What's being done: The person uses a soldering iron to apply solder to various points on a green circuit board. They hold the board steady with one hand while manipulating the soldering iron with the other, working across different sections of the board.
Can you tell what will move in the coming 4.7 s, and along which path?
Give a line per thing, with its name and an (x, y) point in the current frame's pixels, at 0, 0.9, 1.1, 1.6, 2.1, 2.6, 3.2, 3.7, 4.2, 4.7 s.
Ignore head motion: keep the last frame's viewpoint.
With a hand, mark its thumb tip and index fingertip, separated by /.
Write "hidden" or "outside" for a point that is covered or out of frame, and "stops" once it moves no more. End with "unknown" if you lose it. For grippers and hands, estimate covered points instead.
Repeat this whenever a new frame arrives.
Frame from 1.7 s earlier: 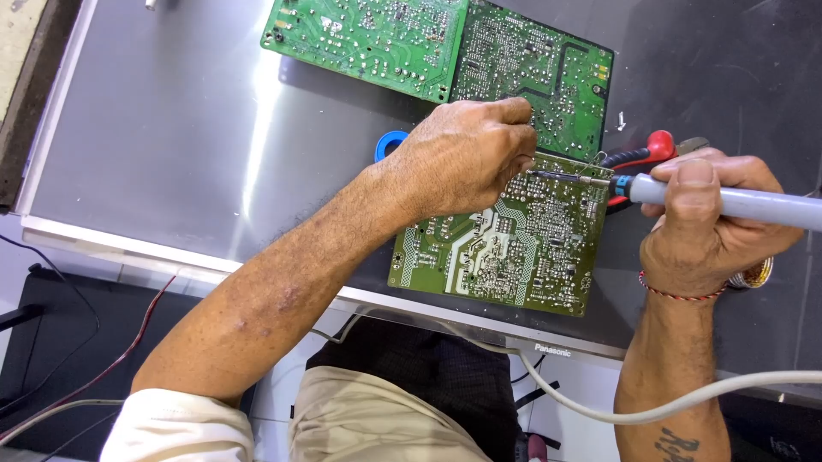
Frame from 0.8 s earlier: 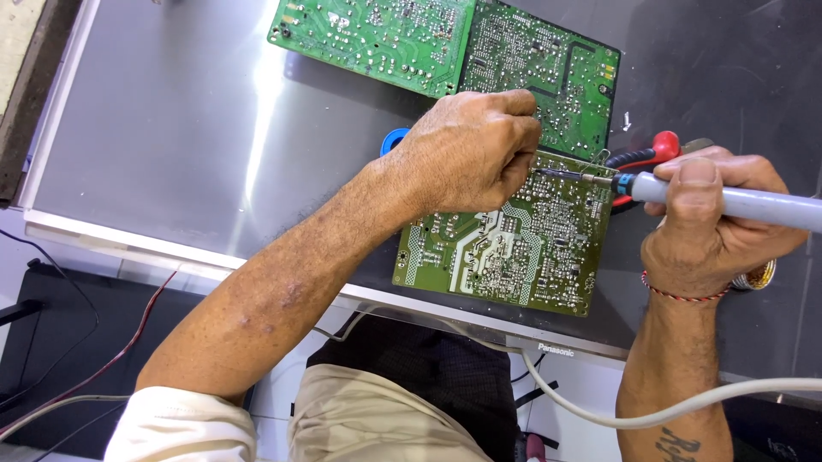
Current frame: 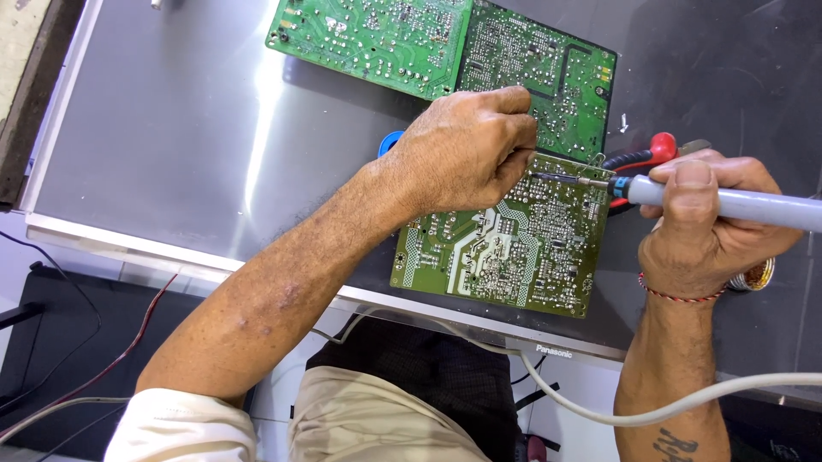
grey-blue soldering iron: (651, 193) (671, 193) (729, 179) (701, 172) (693, 176) (680, 174) (665, 160) stops
thin solder wire: hidden hidden hidden hidden hidden (552, 101) (532, 140) stops
left hand: (522, 151)/(516, 155) (538, 145)/(527, 142) (544, 118)/(530, 112) (522, 100)/(504, 113) (485, 138)/(483, 141) (528, 115)/(534, 112) (527, 125)/(524, 126) (525, 120)/(518, 127) (520, 121)/(516, 126) (515, 120)/(515, 129)
right hand: (694, 163)/(683, 186) (715, 165)/(700, 190) (769, 160)/(733, 175) (752, 155)/(711, 164) (725, 156)/(712, 174) (715, 155)/(699, 171) (700, 141)/(692, 155) (689, 136)/(685, 148) (701, 134)/(683, 151) (693, 140)/(686, 157)

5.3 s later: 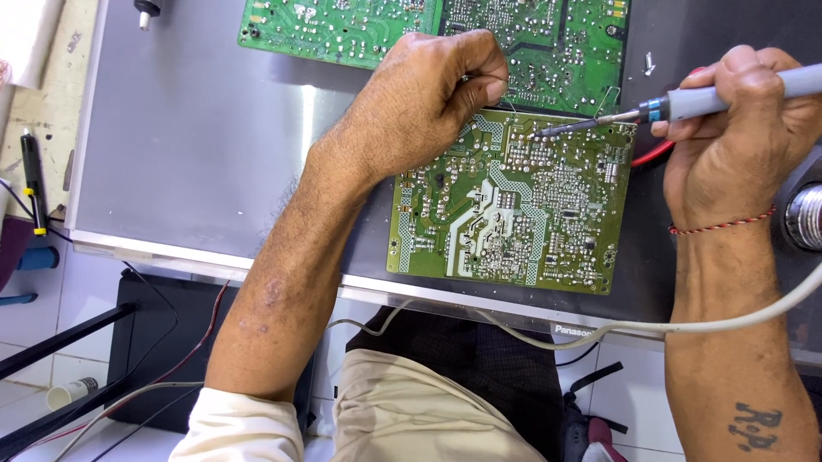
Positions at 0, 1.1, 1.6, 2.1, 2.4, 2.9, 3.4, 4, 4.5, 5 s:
grey-blue soldering iron: (691, 103) (688, 104) (692, 105) (691, 104) (693, 104) (690, 105) (690, 107) (710, 114) (673, 197) (657, 200)
thin solder wire: (510, 104) (509, 105) (510, 105) (510, 105) (510, 105) (510, 106) (512, 109) (510, 107) (525, 113) (527, 113)
left hand: (492, 82)/(491, 94) (486, 82)/(490, 97) (487, 84)/(491, 96) (493, 84)/(490, 93) (486, 84)/(487, 96) (485, 82)/(486, 97) (510, 94)/(508, 94) (504, 89)/(498, 94) (519, 104)/(506, 109) (513, 104)/(500, 113)
right hand: (731, 70)/(721, 89) (723, 73)/(725, 82) (726, 73)/(730, 88) (722, 74)/(731, 87) (726, 73)/(733, 92) (725, 68)/(723, 86) (726, 69)/(719, 91) (747, 89)/(744, 102) (697, 197)/(685, 175) (678, 195)/(667, 180)

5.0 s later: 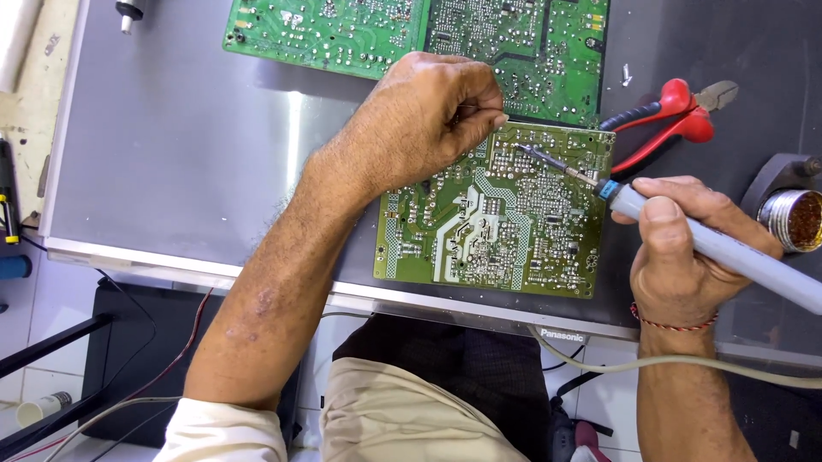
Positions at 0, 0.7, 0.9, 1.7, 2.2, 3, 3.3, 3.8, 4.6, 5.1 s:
grey-blue soldering iron: (636, 207) (626, 215) (627, 215) (623, 215) (629, 214) (625, 214) (631, 212) (620, 213) stops
left hand: (497, 113)/(485, 121) (510, 122)/(491, 121) (510, 120)/(490, 121) (510, 120)/(489, 119) (510, 119)/(491, 117) (510, 119)/(491, 117) (506, 106)/(476, 115) (490, 116)/(481, 123) (483, 110)/(478, 123) (474, 107)/(477, 122)
right hand: (656, 202)/(645, 187) (645, 212)/(638, 198) (646, 213)/(641, 201) (643, 213)/(635, 200) (649, 215)/(641, 201) (644, 213)/(637, 200) (653, 212)/(643, 196) (639, 213)/(631, 197) (642, 213)/(633, 200) (634, 212)/(630, 201)

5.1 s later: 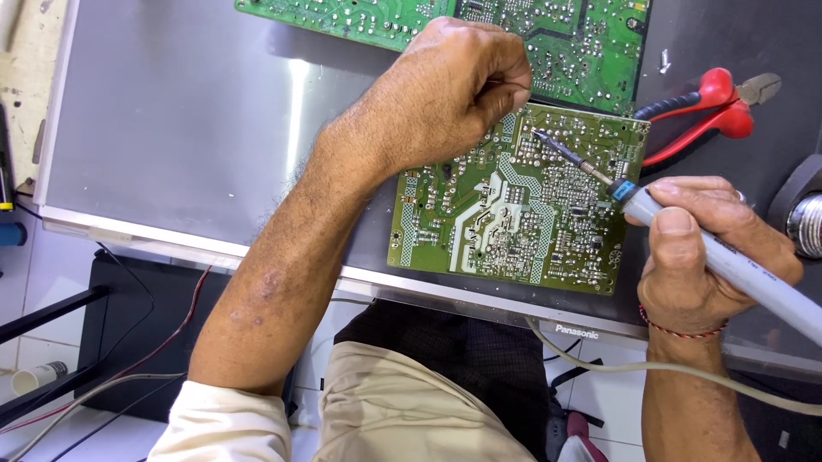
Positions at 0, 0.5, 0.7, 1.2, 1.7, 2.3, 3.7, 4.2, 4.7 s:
grey-blue soldering iron: (649, 209) (638, 217) (645, 214) (651, 214) (648, 210) (656, 211) (675, 209) stops
thin solder wire: (533, 103) (531, 102) (532, 102) (531, 103) (532, 104) (533, 102) (554, 107) stops
left hand: (505, 87)/(508, 104) (503, 87)/(508, 103) (504, 88)/(510, 104) (513, 89)/(509, 105) (518, 93)/(510, 107) (511, 85)/(511, 100) (546, 100)/(526, 102) stops
right hand: (670, 209)/(663, 197) (655, 214)/(654, 203) (667, 213)/(665, 200) (674, 212)/(666, 202) (670, 209)/(663, 200) (680, 210)/(671, 201) (704, 208)/(692, 204) (697, 208)/(689, 205) (699, 212)/(696, 208)

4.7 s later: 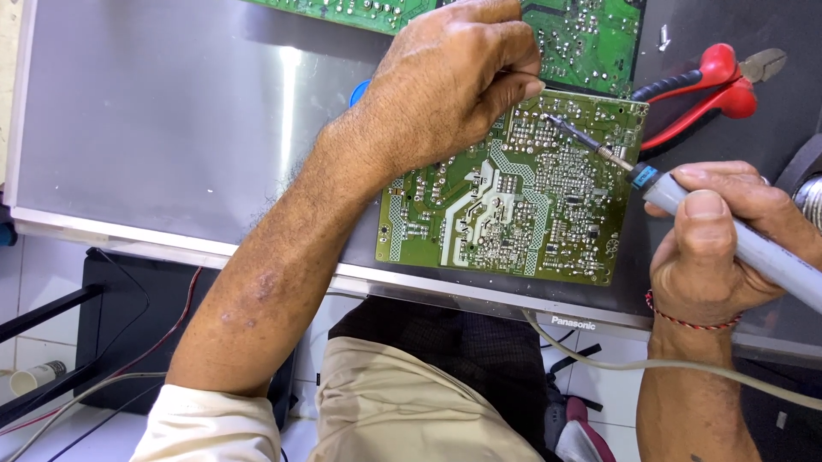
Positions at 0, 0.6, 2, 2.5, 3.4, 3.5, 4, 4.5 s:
left hand: (540, 79)/(513, 84) (537, 78)/(514, 82) (537, 82)/(514, 85) (540, 83)/(519, 83) (537, 97)/(522, 97) (537, 97)/(522, 98) (541, 95)/(523, 97) (534, 93)/(521, 101)
right hand: (701, 198)/(697, 193) (695, 200)/(691, 189) (694, 195)/(685, 191) (698, 198)/(694, 196) (682, 204)/(681, 191) (682, 204)/(679, 192) (707, 191)/(698, 192) (694, 196)/(686, 192)

